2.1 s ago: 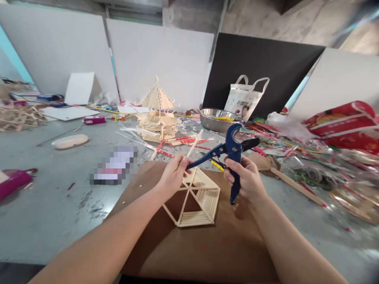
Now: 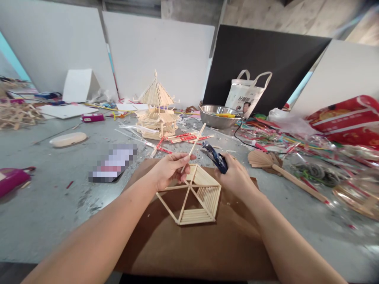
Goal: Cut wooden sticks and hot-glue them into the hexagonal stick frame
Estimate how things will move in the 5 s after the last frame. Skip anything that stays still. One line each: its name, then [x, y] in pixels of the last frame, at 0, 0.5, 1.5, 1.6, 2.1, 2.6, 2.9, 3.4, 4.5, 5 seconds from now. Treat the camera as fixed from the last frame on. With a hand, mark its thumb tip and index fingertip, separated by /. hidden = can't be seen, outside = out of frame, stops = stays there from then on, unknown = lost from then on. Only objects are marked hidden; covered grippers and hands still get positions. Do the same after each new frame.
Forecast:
blue pipe cutter: [216, 158] [210, 164] [225, 154] [225, 154] [225, 154] [223, 155] [222, 156] [221, 157] [221, 157] [232, 150]
long wooden stick: [195, 144] [202, 147] [215, 191] [215, 192] [218, 196] [217, 200] [219, 204] [221, 204] [220, 202] [205, 147]
left hand: [191, 158]/[194, 158] [196, 162]/[194, 166] [202, 205]/[200, 205] [201, 207]/[199, 205] [201, 206]/[198, 204] [201, 210]/[197, 207] [203, 209]/[200, 209] [201, 206]/[198, 208] [199, 205]/[198, 208] [192, 160]/[190, 166]
right hand: [218, 168]/[216, 157] [216, 176]/[210, 160] [228, 164]/[229, 153] [228, 165]/[229, 154] [226, 165]/[227, 152] [225, 165]/[225, 153] [224, 166]/[223, 153] [223, 166]/[222, 153] [224, 166]/[222, 153] [231, 160]/[232, 146]

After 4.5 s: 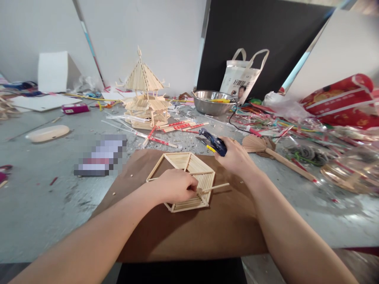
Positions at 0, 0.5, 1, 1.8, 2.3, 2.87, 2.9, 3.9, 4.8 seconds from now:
blue pipe cutter: [214, 143] [226, 135] [203, 152] [199, 155] stops
long wooden stick: [213, 188] [197, 133] [202, 137] [205, 138] [205, 137] [206, 138] [206, 138] [205, 138] [209, 137]
left hand: [193, 192]/[192, 195] [184, 147]/[182, 154] [191, 150]/[187, 156] [195, 154]/[190, 158] [192, 155]/[189, 159] [190, 155]/[187, 164] [190, 155]/[187, 165] [192, 152]/[186, 162] [193, 154]/[183, 166]
right hand: [217, 152]/[215, 139] [224, 146]/[226, 132] [208, 162]/[201, 146] [203, 165]/[200, 152] [203, 164]/[202, 158] [202, 164]/[198, 152] [202, 165]/[198, 151] [205, 166]/[196, 149] [203, 165]/[200, 157]

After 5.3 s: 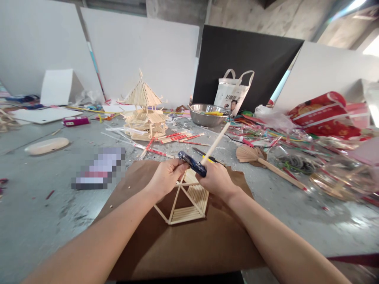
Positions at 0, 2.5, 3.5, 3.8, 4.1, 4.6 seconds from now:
blue pipe cutter: [195, 164] [223, 155] stops
long wooden stick: [216, 143] hidden [209, 210] stops
short wooden stick piece: hidden [179, 166] [175, 162] [176, 161] [181, 171] [192, 192]
yellow hot glue gun: [214, 114] [212, 113] [224, 156] [223, 166] [222, 168] [226, 152]
left hand: [188, 164]/[181, 176] [178, 166]/[179, 170] [177, 164]/[177, 165] [178, 161]/[178, 164] [186, 165]/[186, 171] [192, 191]/[191, 196]
right hand: [199, 173]/[200, 171] [222, 110]/[222, 111] [264, 151]/[261, 161] [242, 181]/[257, 196] [225, 179]/[233, 187] [226, 158]/[228, 161]

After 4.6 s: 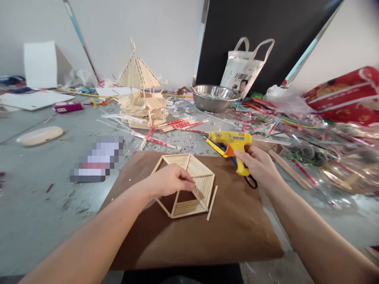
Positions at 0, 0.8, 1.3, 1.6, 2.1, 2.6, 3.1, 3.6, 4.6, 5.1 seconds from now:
short wooden stick piece: [195, 187] [196, 197] stops
yellow hot glue gun: [235, 144] [228, 146] [227, 147] [230, 145] [230, 145] [219, 153] stops
left hand: [196, 187]/[194, 191] [197, 197]/[193, 197] [193, 200]/[193, 200] [193, 200]/[192, 199] [193, 201]/[192, 199] [193, 202]/[192, 199] [193, 201]/[190, 200] [191, 199]/[189, 200] stops
right hand: [235, 151]/[236, 154] [226, 153]/[227, 156] [225, 155]/[226, 155] [228, 152]/[229, 154] [226, 150]/[228, 152] [218, 156]/[221, 162] stops

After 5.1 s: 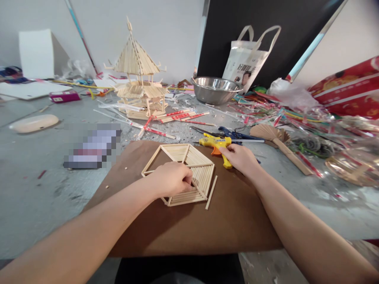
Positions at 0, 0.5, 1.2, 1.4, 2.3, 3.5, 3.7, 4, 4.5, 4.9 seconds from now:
blue pipe cutter: [230, 133] [230, 133] [230, 133] [230, 133] [230, 133] [230, 133] [231, 133] [238, 136] [255, 116] [291, 90]
left hand: [189, 187]/[186, 188] [190, 187]/[186, 189] [193, 184]/[189, 186] [194, 176]/[191, 180] [192, 152]/[191, 158] [189, 156]/[190, 159] stops
right hand: [220, 148]/[224, 153] [220, 148]/[225, 154] [221, 148]/[226, 155] [221, 148]/[225, 156] [232, 140]/[228, 142] [235, 139]/[227, 137] [237, 139]/[234, 140] [237, 149]/[241, 149] [247, 134]/[248, 135] [265, 122]/[264, 120]

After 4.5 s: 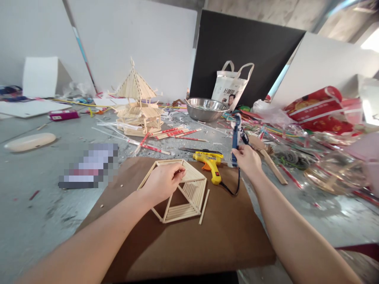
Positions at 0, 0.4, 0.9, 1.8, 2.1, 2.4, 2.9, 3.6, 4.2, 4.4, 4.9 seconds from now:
blue pipe cutter: [237, 136] [257, 120] [236, 124] [215, 138] [229, 141] [209, 159] [199, 168] [198, 168] [199, 169] [198, 170] [200, 166]
short wooden stick piece: hidden hidden hidden [203, 180] [203, 178] [196, 173] [188, 165] [187, 167] [187, 167] stops
left hand: [183, 173]/[184, 175] [183, 171]/[185, 174] [183, 166]/[185, 168] [202, 181]/[201, 188] [199, 177]/[200, 184] [183, 163]/[184, 169] [185, 169]/[188, 171] [184, 169]/[192, 166] [185, 169]/[191, 168] [186, 169]/[191, 169] [186, 166]/[185, 172]
right hand: [234, 150]/[235, 150] [246, 140]/[245, 139] [250, 147]/[235, 156] [236, 161]/[208, 152] [231, 159]/[213, 152] [212, 172]/[209, 152] [205, 180]/[200, 161] [206, 180]/[201, 161] [206, 182]/[200, 165] [206, 182]/[200, 166] [208, 178]/[203, 162]

